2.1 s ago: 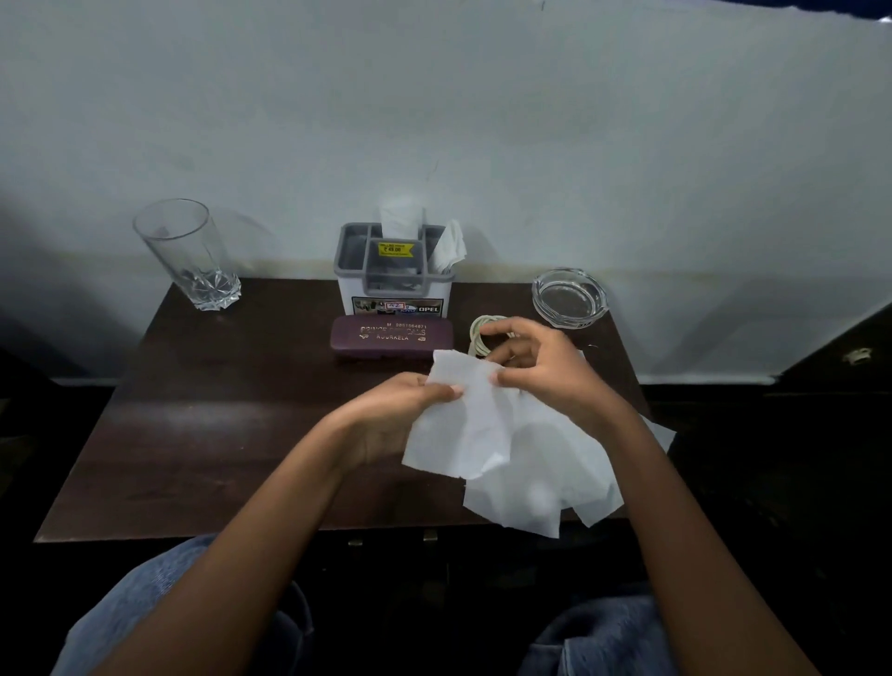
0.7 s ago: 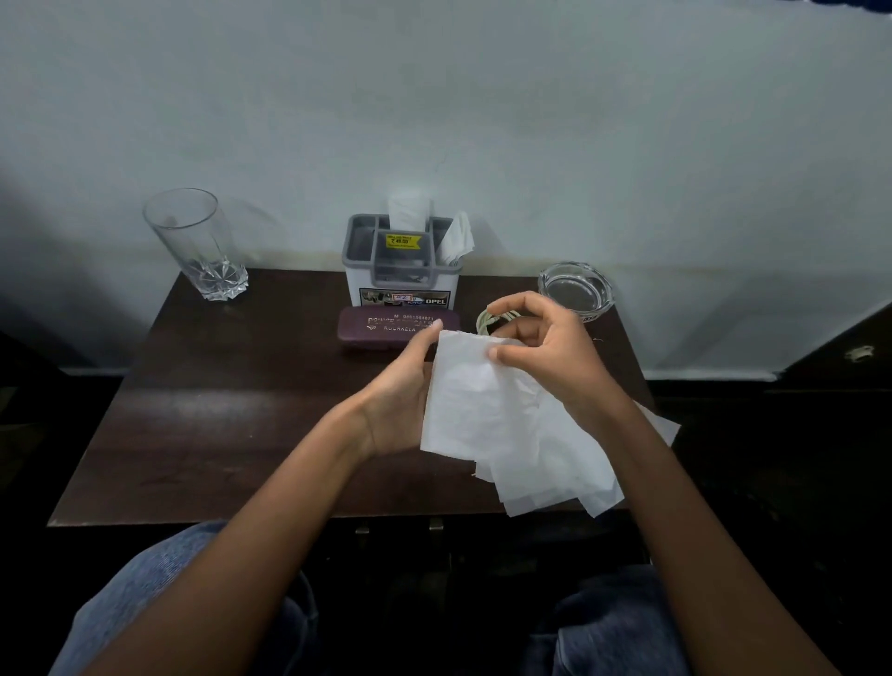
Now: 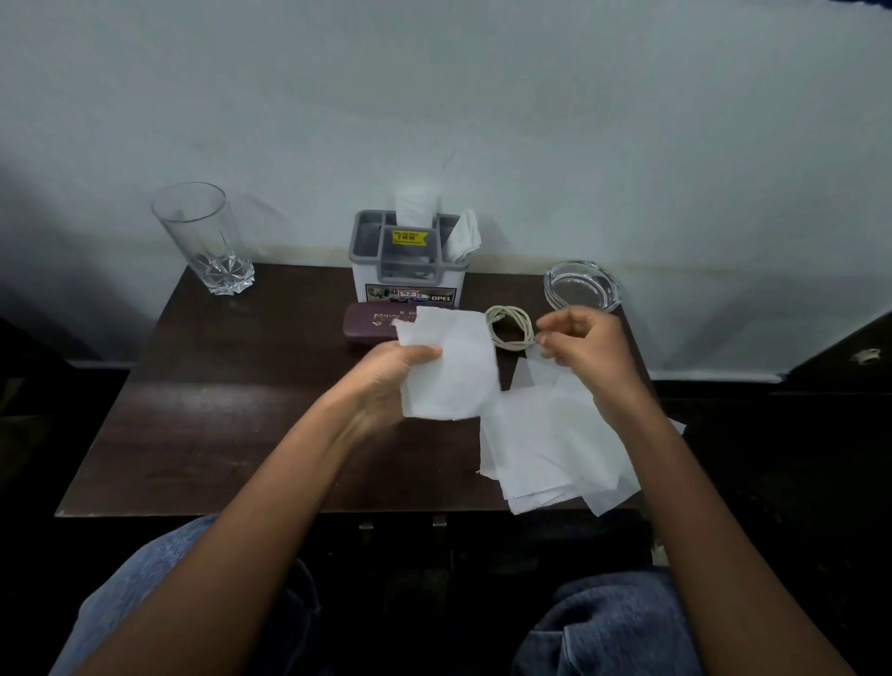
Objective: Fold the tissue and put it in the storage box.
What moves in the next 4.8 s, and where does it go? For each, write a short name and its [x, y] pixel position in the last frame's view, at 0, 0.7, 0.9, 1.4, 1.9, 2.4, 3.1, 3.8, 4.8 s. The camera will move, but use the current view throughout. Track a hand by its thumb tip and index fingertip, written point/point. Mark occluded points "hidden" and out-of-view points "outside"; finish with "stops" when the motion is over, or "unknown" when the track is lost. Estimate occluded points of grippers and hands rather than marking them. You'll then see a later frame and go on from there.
white tissue stack: [449, 364] [413, 353] [412, 353] [417, 354] [443, 404] [482, 396] [471, 383] [469, 391] [498, 427]
white tissue sheet: [537, 439] [530, 441] [530, 441] [520, 422] [484, 392] hidden hidden hidden hidden
white tissue sheet: hidden hidden hidden hidden hidden [581, 420] [576, 423] [526, 406] hidden
left hand: [444, 355]/[453, 346] [406, 341]/[407, 333] [405, 341]/[407, 332] [413, 334]/[416, 334] [443, 310]/[496, 366] [477, 388]/[484, 381] [467, 378]/[466, 367] [466, 322]/[507, 367] [499, 419]/[519, 395]
right hand: [541, 338]/[535, 326] [525, 386]/[515, 387] [519, 389]/[505, 385] [511, 372]/[507, 367] [480, 338]/[470, 313] [554, 323]/[548, 308] [588, 386]/[584, 387] [525, 361]/[512, 340] [502, 372]/[496, 326]

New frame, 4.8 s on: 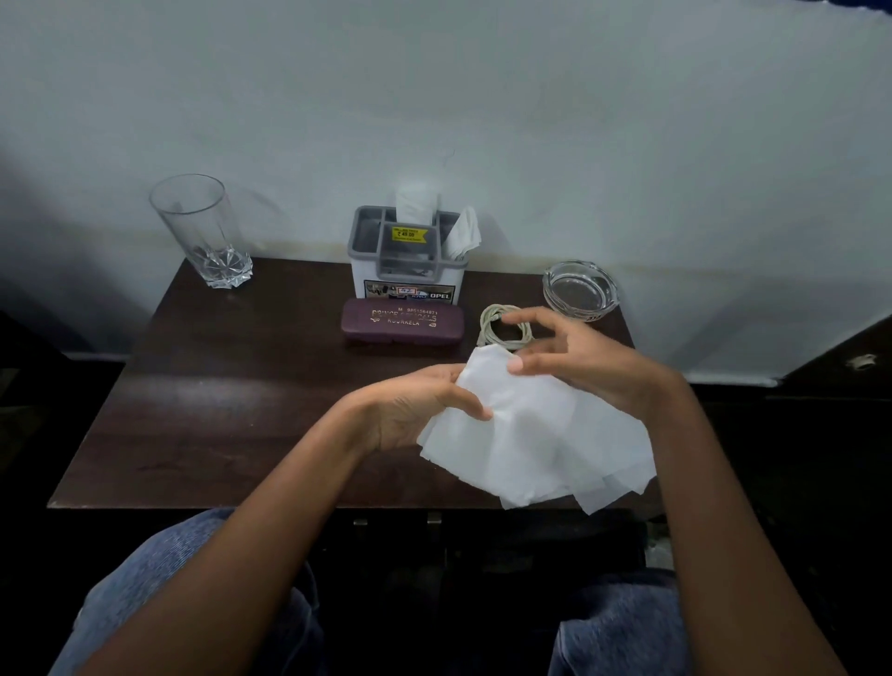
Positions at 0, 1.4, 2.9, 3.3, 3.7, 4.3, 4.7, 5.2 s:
white tissue stack: [495, 425] [477, 328] [455, 244] [399, 235] [417, 233] stops
white tissue stack: hidden hidden hidden hidden hidden [558, 368] [569, 364] [528, 338]
left hand: [495, 417]/[516, 393] [448, 334]/[454, 322] [365, 315]/[379, 296] [370, 314]/[383, 302] [386, 318]/[398, 311] [466, 361]/[489, 358] [466, 362]/[492, 361] [521, 349]/[483, 298]
right hand: [499, 370]/[495, 324] [515, 335]/[517, 292] [495, 234]/[476, 213] [420, 213]/[393, 193] [444, 232]/[437, 187] [587, 356]/[586, 347] [595, 344]/[595, 339] [555, 300]/[567, 282]

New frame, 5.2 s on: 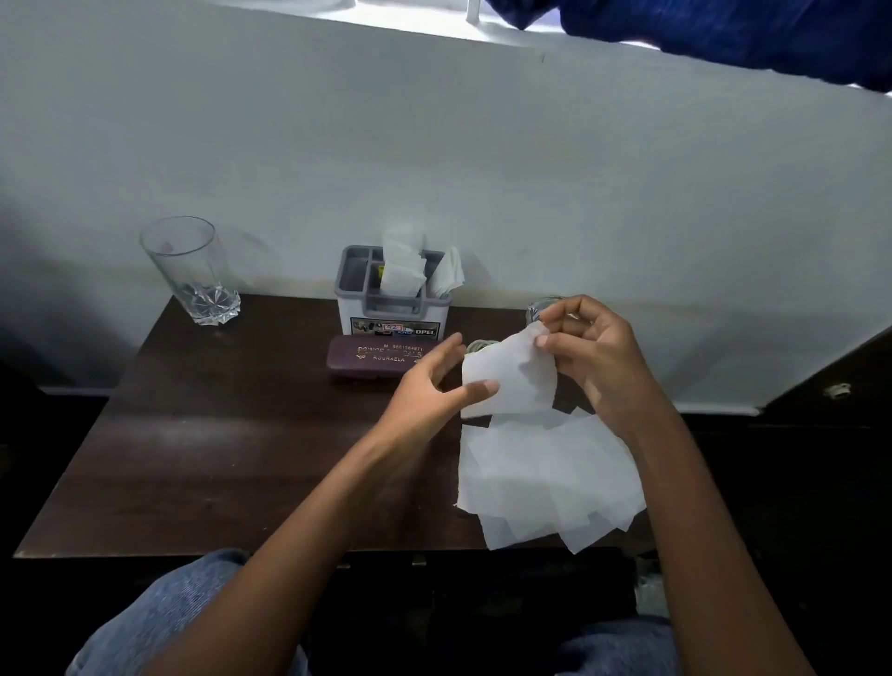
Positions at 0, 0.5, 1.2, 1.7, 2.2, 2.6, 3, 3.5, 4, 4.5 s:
white tissue stack: [509, 376] [474, 401] [455, 403] [453, 418] [453, 448] [492, 445] [460, 409] [457, 411] [440, 415] [459, 393]
white tissue sheet: hidden [561, 466] [560, 467] [549, 434] [493, 451] hidden hidden hidden hidden hidden
white tissue sheet: hidden hidden hidden [598, 472] [598, 472] [598, 472] [598, 472] [610, 439] [484, 397] hidden
left hand: [501, 388]/[465, 336] [455, 360]/[473, 362] [443, 370]/[459, 374] [464, 391]/[477, 400] [449, 348]/[515, 414] [486, 438]/[510, 422] [453, 410]/[473, 397] [445, 388]/[464, 392] [450, 375]/[476, 372] [438, 346]/[474, 365]
right hand: [534, 340]/[544, 323] [569, 349]/[578, 335] [594, 425]/[595, 416] [544, 392]/[539, 377] [472, 400]/[452, 359] [491, 376]/[479, 341] [598, 422]/[591, 411] [604, 396]/[604, 389] [503, 340]/[517, 316] [484, 349]/[490, 331]

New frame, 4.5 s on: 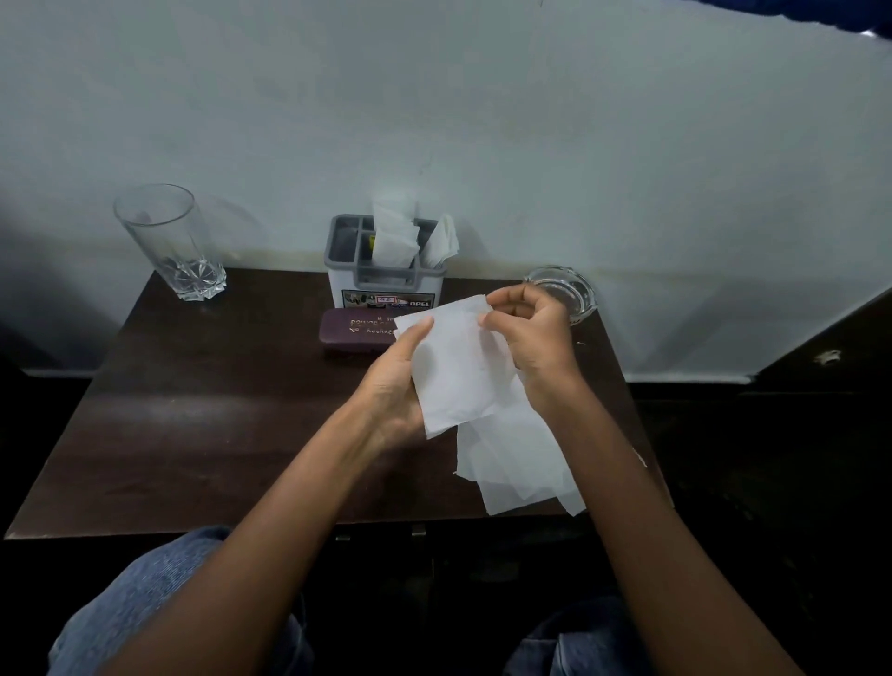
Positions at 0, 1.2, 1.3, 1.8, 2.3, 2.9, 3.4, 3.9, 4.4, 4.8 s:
white tissue stack: [457, 364] [439, 371] [438, 373] [429, 356] [429, 349] [449, 359] [434, 418] [423, 398] [410, 350] [410, 336]
white tissue sheet: hidden [537, 333] [537, 310] [439, 341] [437, 340] hidden hidden hidden hidden hidden
left hand: [434, 316]/[472, 335] [416, 338]/[429, 342] [418, 340]/[431, 343] [377, 304]/[431, 307] [412, 323]/[431, 322] [446, 342]/[461, 335] [434, 408]/[429, 327] [416, 400]/[434, 365] [384, 356]/[391, 328] [337, 335]/[373, 324]
right hand: [482, 318]/[487, 300] [552, 310]/[561, 312] [542, 287]/[554, 290] [479, 337]/[495, 340] [478, 346]/[484, 336] [481, 335]/[494, 324] [459, 377]/[451, 309] [432, 376]/[415, 321] [438, 348]/[432, 317] [462, 328]/[437, 327]

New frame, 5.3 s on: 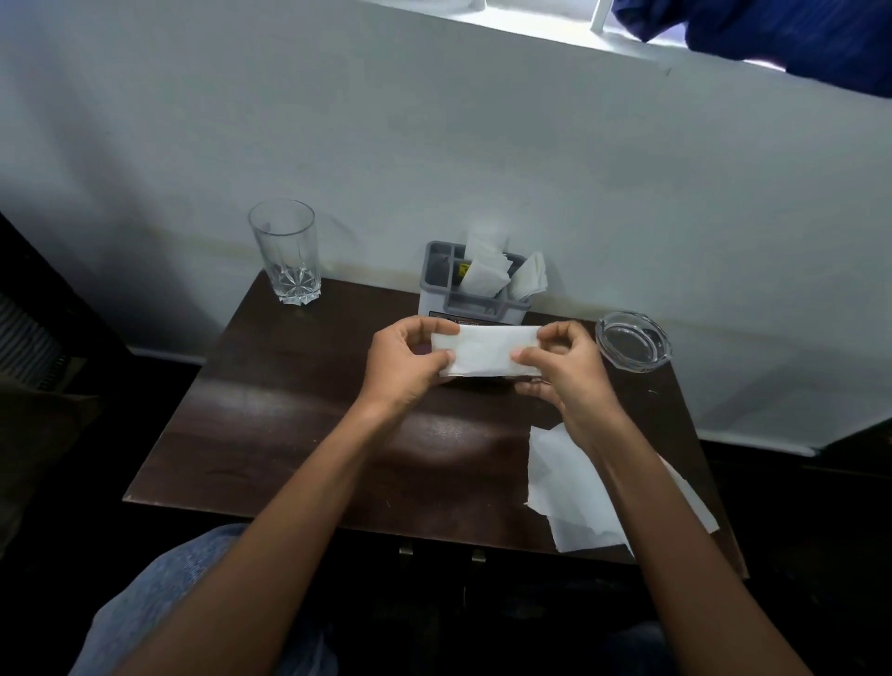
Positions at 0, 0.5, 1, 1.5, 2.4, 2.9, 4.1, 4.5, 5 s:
white tissue stack: [486, 350] [471, 242] [439, 259] stops
white tissue stack: hidden hidden hidden [575, 461] [590, 461] [582, 392] [489, 378] [478, 376] [494, 382]
white tissue sheet: hidden hidden hidden hidden hidden [594, 486] [586, 482] [583, 447] [592, 418]
left hand: [454, 355]/[461, 331] [385, 321]/[394, 305] [396, 324]/[407, 311] [435, 338]/[454, 330] [523, 390]/[540, 387] [536, 349]/[540, 357] [482, 349]/[486, 357] [468, 346]/[471, 354] [479, 351]/[486, 360]
right hand: [513, 353]/[538, 338] [512, 244]/[514, 230] [445, 254]/[442, 239] [549, 325]/[541, 317] [615, 433]/[612, 436] [602, 367]/[602, 364] [566, 439]/[556, 435] [577, 409]/[575, 405] [575, 410]/[564, 372]

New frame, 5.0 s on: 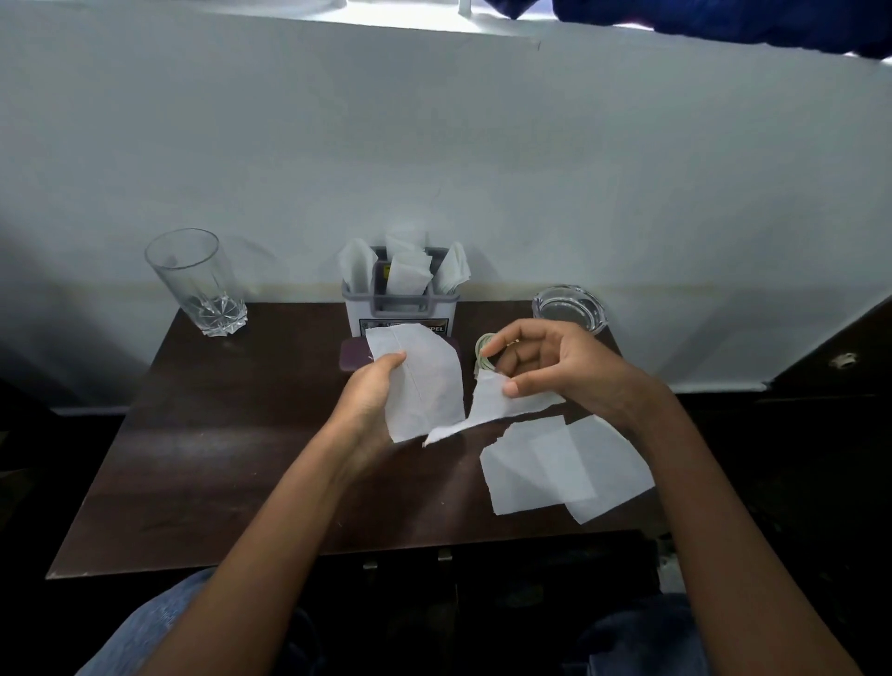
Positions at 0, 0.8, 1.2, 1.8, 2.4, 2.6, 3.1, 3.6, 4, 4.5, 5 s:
white tissue stack: [421, 381] [451, 381] [422, 376] [417, 383] [418, 385] [420, 384] [436, 379] stops
white tissue sheet: [495, 404] [460, 376] hidden hidden hidden hidden hidden hidden hidden hidden hidden
white tissue sheet: [537, 467] [537, 467] [537, 467] [537, 475] [527, 469] [503, 443] [443, 366] hidden hidden hidden hidden
white tissue sheet: [606, 467] [606, 467] [606, 467] [606, 467] [606, 467] [606, 467] [606, 467] [606, 467] [606, 467] [606, 467] [569, 473]
left hand: [406, 352]/[418, 358] [398, 322]/[462, 339] [409, 349]/[420, 352] [404, 355]/[417, 361] [404, 355]/[416, 362] [410, 355]/[420, 363] [415, 338]/[447, 335] [429, 344]/[451, 348] [422, 349]/[440, 351] [426, 354]/[441, 359] [431, 351]/[438, 359]
right hand: [499, 395]/[483, 359] [485, 345]/[505, 319] [502, 380]/[493, 362] [528, 428]/[524, 431] [518, 430]/[515, 433] [513, 418]/[509, 412] [473, 344]/[485, 328] [478, 349]/[486, 329] [482, 349]/[486, 331] [579, 435]/[568, 428] [566, 432]/[563, 431]

